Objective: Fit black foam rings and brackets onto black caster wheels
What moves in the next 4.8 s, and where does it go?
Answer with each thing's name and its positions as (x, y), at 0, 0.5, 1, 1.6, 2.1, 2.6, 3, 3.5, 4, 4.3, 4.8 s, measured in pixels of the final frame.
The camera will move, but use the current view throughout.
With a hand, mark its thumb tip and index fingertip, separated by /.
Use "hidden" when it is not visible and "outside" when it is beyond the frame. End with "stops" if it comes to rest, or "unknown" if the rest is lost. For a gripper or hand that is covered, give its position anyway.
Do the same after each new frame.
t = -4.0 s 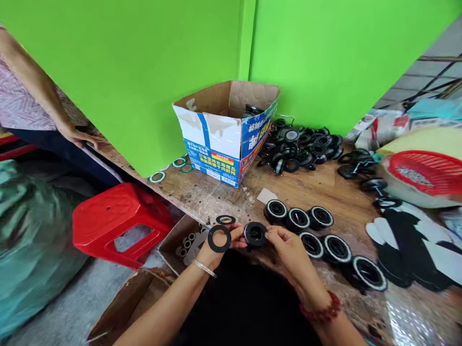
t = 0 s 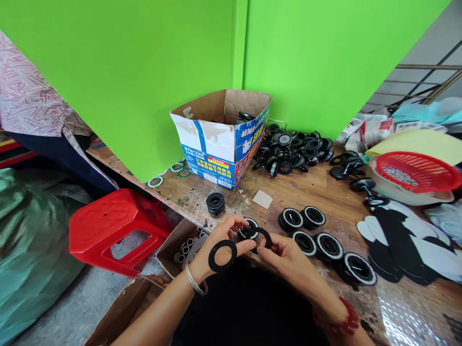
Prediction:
black caster wheel: (248, 231) (248, 231) (248, 231) (248, 231) (248, 231) (247, 231) (249, 231) (247, 231) (224, 202) (216, 196) (215, 195)
black caster wheel: (290, 220) (290, 220) (290, 220) (290, 220) (290, 220) (290, 220) (290, 220) (290, 220) (290, 220) (289, 218) (255, 230)
black foam ring: (260, 240) (250, 230) (251, 229) (249, 228) (249, 228) (248, 228) (249, 228) (248, 227) (223, 200) (215, 192) (215, 192)
black foam ring: (222, 256) (217, 244) (218, 239) (216, 237) (217, 237) (219, 236) (220, 235) (217, 233) (196, 217) (190, 207) (231, 243)
left hand: (254, 244)/(249, 230) (250, 229)/(241, 232) (243, 223)/(236, 229) (243, 224)/(238, 231) (244, 224)/(238, 231) (245, 222)/(238, 224) (246, 223)/(241, 224) (236, 212)/(239, 225) (226, 201)/(216, 200) (214, 188)/(202, 190) (251, 231)/(243, 221)
right hand: (253, 248)/(262, 255) (257, 231)/(260, 240) (261, 228)/(263, 235) (254, 225)/(262, 233) (255, 226)/(259, 233) (256, 226)/(259, 233) (255, 225)/(261, 228) (239, 228)/(250, 219) (289, 235)/(287, 234) (289, 222)/(290, 224) (256, 240)/(246, 237)

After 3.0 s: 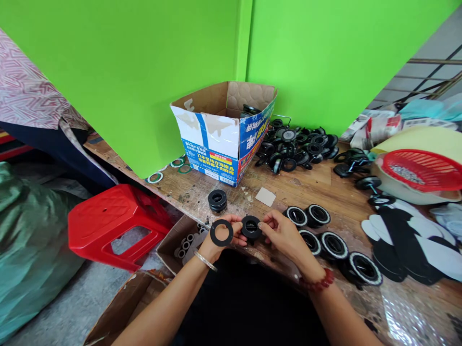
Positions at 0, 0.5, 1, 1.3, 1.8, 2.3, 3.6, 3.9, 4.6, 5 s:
black caster wheel: (251, 229) (250, 229) (225, 199) (217, 194) stops
black caster wheel: (295, 217) (295, 217) (295, 217) (292, 216) (260, 229) (260, 229) (260, 229) (260, 229) (260, 229) (254, 231)
black foam ring: (251, 226) (250, 225) (224, 197) (217, 189) stops
black foam ring: (222, 233) (219, 231) (197, 215) (190, 204) (233, 242) hidden (255, 227) stops
left hand: (249, 221)/(243, 222) (239, 210)/(242, 223) (229, 199)/(218, 198) (216, 185)/(203, 187) (254, 230)/(245, 219) (244, 216)/(240, 216) (251, 222)/(245, 232) (250, 222)/(244, 232) (252, 225)/(244, 231) (253, 224)/(245, 225)
right hand: (258, 223)/(263, 226) (241, 226)/(252, 217) (293, 233)/(291, 232) (292, 220)/(293, 222) (260, 240)/(250, 236) (276, 245)/(274, 251) (264, 224)/(266, 231) (263, 224)/(266, 230) (262, 223)/(266, 231) (265, 226)/(269, 233)

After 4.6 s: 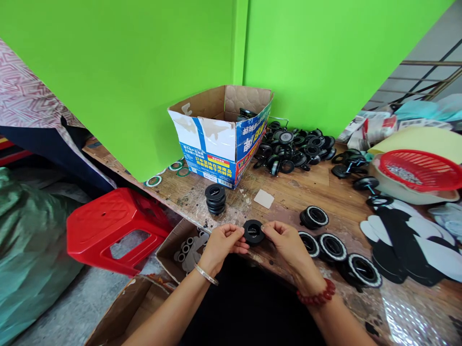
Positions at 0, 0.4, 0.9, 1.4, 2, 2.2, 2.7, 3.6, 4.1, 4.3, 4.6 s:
black caster wheel: (253, 234) (252, 234) (251, 233) (253, 235) (240, 204) stops
black caster wheel: (314, 217) (314, 217) (314, 217) (314, 217) (314, 217) (314, 217) (314, 217) (309, 230) stops
black foam ring: (253, 231) (252, 231) (251, 230) (253, 232) (240, 202) stops
black foam strip with white backing: hidden hidden hidden hidden (426, 239) (415, 233) (396, 235) (382, 228) (393, 239) stops
left hand: (251, 228)/(243, 234) (251, 227)/(243, 228) (249, 224)/(244, 230) (255, 229)/(243, 227) (269, 246)/(253, 234) (288, 253)/(275, 235) (304, 214)/(302, 209) (310, 224)/(310, 219) (297, 232)/(292, 246) (285, 328)/(276, 338) (298, 309)/(291, 297)
right hand: (260, 225)/(264, 233) (263, 228)/(267, 236) (249, 217)/(255, 227) (256, 250)/(259, 217) (383, 257)/(378, 255) (402, 250)/(422, 259) (399, 256)/(410, 263) (385, 201)/(385, 198) (398, 258)/(413, 263) (393, 255)/(409, 257) (395, 254)/(410, 251)

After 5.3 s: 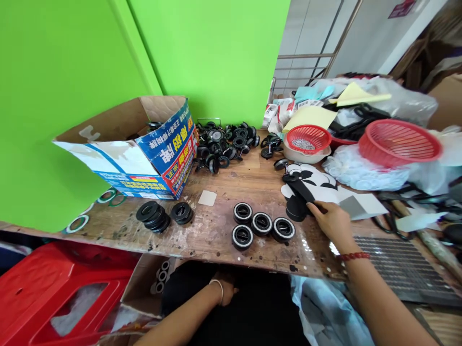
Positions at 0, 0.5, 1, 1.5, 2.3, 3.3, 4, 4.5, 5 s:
black foam strip with white backing: (303, 193) (307, 184) (210, 205) (210, 213) (204, 206) (213, 222) (212, 252) (212, 243) (204, 260)
black foam ring: hidden hidden hidden hidden (227, 252) (184, 254) (202, 256) (181, 258) (184, 261)
black foam ring: hidden hidden hidden hidden hidden hidden (202, 223) (193, 221) (192, 224)
left hand: (240, 293)/(240, 283) (243, 310)/(243, 318) (223, 218)/(226, 217) (208, 209)/(216, 226) (212, 207)/(212, 215) (218, 243)/(219, 217) (224, 241)/(227, 234) (217, 241)/(215, 240) (214, 240)/(213, 238)
right hand: (308, 202)/(310, 205) (327, 196)/(321, 199) (226, 224)/(217, 219) (220, 217)/(213, 216) (219, 244)/(225, 252) (211, 223)/(213, 233) (204, 231)/(196, 233) (224, 220)/(220, 215) (214, 226)/(212, 233)

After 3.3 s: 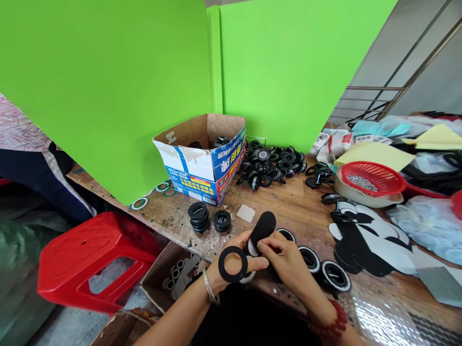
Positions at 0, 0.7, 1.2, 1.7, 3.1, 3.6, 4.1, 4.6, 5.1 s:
black caster wheel: (280, 268) (280, 268) (280, 268) (280, 268) (280, 268) (280, 268) (280, 268) (252, 258) (250, 258)
black foam strip with white backing: (258, 240) (253, 272) (255, 262) (244, 277) hidden hidden hidden hidden hidden
black foam ring: (232, 264) (243, 272) (228, 267) (227, 271) (196, 275) (251, 301) (256, 258) (220, 263) (218, 262)
black foam ring: hidden (246, 238) (242, 234) (238, 235) (211, 240) (263, 254) (259, 238) (226, 243) (223, 241)
black foam ring: hidden hidden hidden (252, 252) (255, 260) (285, 287) (302, 273) (260, 259) (250, 256)
left hand: (271, 266)/(268, 237) (268, 265)/(270, 258) (268, 263)/(260, 260) (261, 260)/(257, 257) (233, 271)/(234, 254) (279, 293)/(279, 296) (288, 260)/(278, 257) (250, 251)/(246, 252) (245, 251)/(244, 251)
right hand: (259, 241)/(258, 252) (254, 247)/(244, 247) (271, 242)/(266, 235) (260, 245)/(256, 252) (272, 267)/(266, 266) (295, 292)/(289, 297) (314, 275)/(313, 289) (269, 258)/(268, 259) (259, 255)/(258, 257)

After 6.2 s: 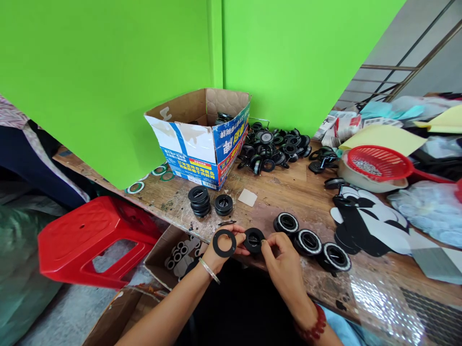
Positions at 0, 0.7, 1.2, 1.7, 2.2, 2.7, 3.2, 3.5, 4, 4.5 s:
black caster wheel: (286, 224) (286, 224) (286, 224) (286, 224) (271, 242) (261, 243) (261, 243) (261, 243) (261, 243) (258, 245)
black caster wheel: (253, 241) (252, 241) (254, 241) (242, 201) stops
black foam ring: (224, 243) (220, 241) (216, 245) (213, 260) (236, 274) (245, 267) (227, 249) (226, 251) (226, 251) (229, 247)
black foam ring: (227, 223) (227, 225) (223, 224) (220, 223) (248, 233) (286, 245) (265, 245) (262, 244) (260, 242) (258, 242)
black foam ring: (253, 239) (251, 239) (253, 238) (242, 198) stops
left hand: (253, 234)/(247, 234) (247, 224)/(245, 234) (239, 221)/(241, 230) (238, 238)/(238, 236) (254, 246)/(268, 254) (268, 251)/(261, 246) (258, 237)/(250, 243) (256, 237)/(250, 245) (255, 237)/(249, 245) (258, 237)/(249, 236)
right hand: (264, 240)/(267, 251) (245, 227)/(258, 234) (253, 248)/(249, 229) (247, 219)/(252, 197) (268, 246)/(265, 230) (297, 248)/(300, 261) (275, 243)/(272, 251) (271, 242)/(270, 249) stops

